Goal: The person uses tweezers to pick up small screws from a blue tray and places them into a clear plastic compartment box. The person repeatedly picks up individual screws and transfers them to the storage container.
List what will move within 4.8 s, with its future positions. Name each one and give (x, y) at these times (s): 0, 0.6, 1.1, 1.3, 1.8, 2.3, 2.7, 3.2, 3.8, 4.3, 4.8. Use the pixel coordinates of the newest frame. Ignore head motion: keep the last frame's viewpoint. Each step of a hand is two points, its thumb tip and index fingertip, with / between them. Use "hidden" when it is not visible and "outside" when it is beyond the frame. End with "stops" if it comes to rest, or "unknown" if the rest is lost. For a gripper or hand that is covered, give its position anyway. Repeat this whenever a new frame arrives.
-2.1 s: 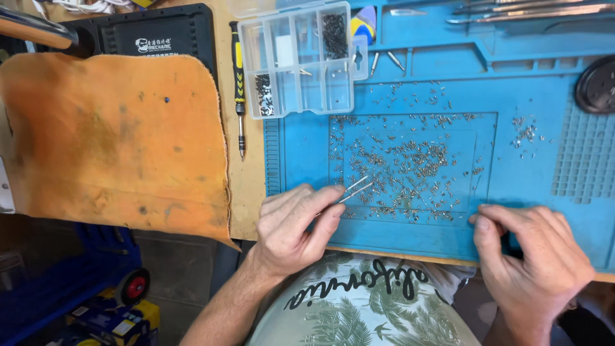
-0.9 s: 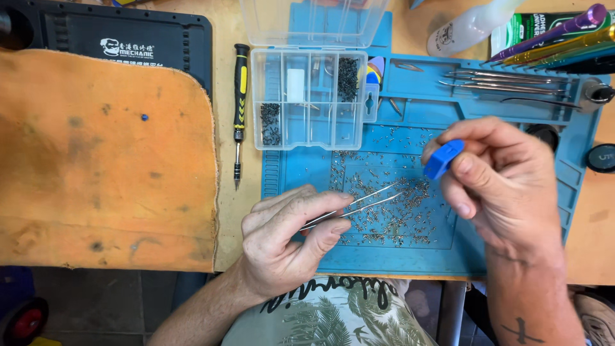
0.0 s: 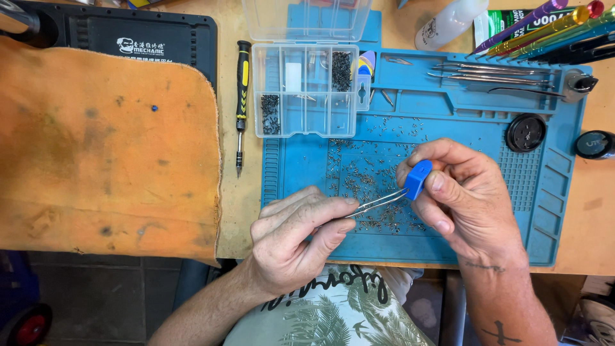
curved metal tweezers: (357, 210) (349, 199) (318, 162) (307, 199) (300, 212) (344, 233) (357, 225) (343, 219) (364, 221) (346, 215) (338, 208)
small blue magnetizer block: (417, 179) (419, 178) (448, 151) (402, 49) hidden hidden hidden hidden hidden hidden hidden
left hand: (352, 224)/(351, 205) (341, 210)/(338, 191) (319, 172)/(313, 153) (308, 211)/(301, 195) (298, 226)/(293, 208) (343, 240)/(339, 230) (356, 229)/(352, 222) (342, 223)/(338, 216) (358, 219)/(364, 221) (336, 215)/(346, 213) (330, 208)/(338, 206)
right hand: (433, 177)/(415, 159) (437, 176)/(419, 159) (452, 149)/(456, 139) (420, 62)/(413, 50) (432, 108)/(441, 88) (454, 235)/(448, 237) (450, 244)/(443, 242) (449, 244)/(443, 243) (397, 215)/(402, 209) (411, 218)/(415, 224) (408, 220)/(412, 218)

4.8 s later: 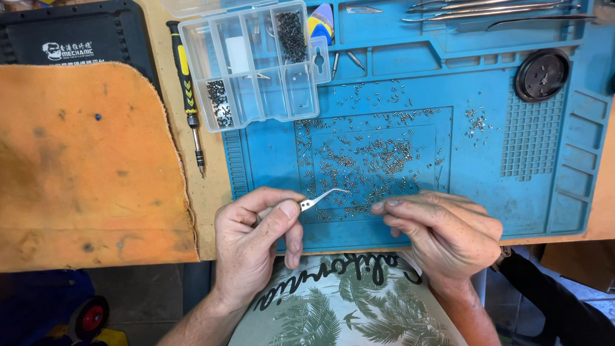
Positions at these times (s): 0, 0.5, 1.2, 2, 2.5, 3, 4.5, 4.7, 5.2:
curved metal tweezers: (305, 205) (310, 207) (329, 218) (324, 219) (330, 234) (347, 223) (434, 179) (438, 179) (403, 216)
round black dish: (542, 75) (552, 73) hidden hidden (528, 80) stops
left hand: (294, 206)/(306, 202) (305, 214)/(306, 204) (325, 226)/(322, 218) (320, 226)/(317, 218) (326, 243)/(321, 229) (345, 231)/(342, 218) (430, 189)/(427, 178) (432, 190)/(430, 180) (399, 229)/(394, 223)
right hand: (385, 211)/(390, 207) (560, 86)/(564, 66) (446, 202)/(445, 196) (440, 207)/(435, 204) (468, 168)/(463, 172) (536, 133)/(543, 119) (486, 182)/(478, 191) (484, 183)/(477, 191) (481, 179)/(473, 196)

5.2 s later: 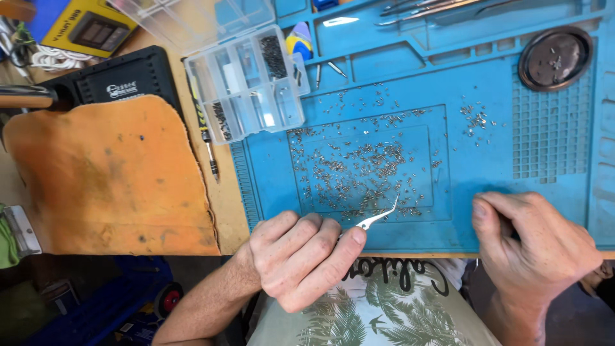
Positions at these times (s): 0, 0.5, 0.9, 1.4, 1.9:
curved metal tweezers: (363, 225) (233, 99) (316, 230) (327, 234) (329, 235)
left hand: (358, 237)/(353, 231) (233, 116)/(230, 108) (311, 235)/(310, 227) (326, 241)/(324, 232) (326, 241)/(325, 234)
right hand: (489, 184)/(482, 203) (488, 190)/(484, 199) (483, 196)/(483, 205) (483, 193)/(482, 198) (475, 197)/(474, 208)

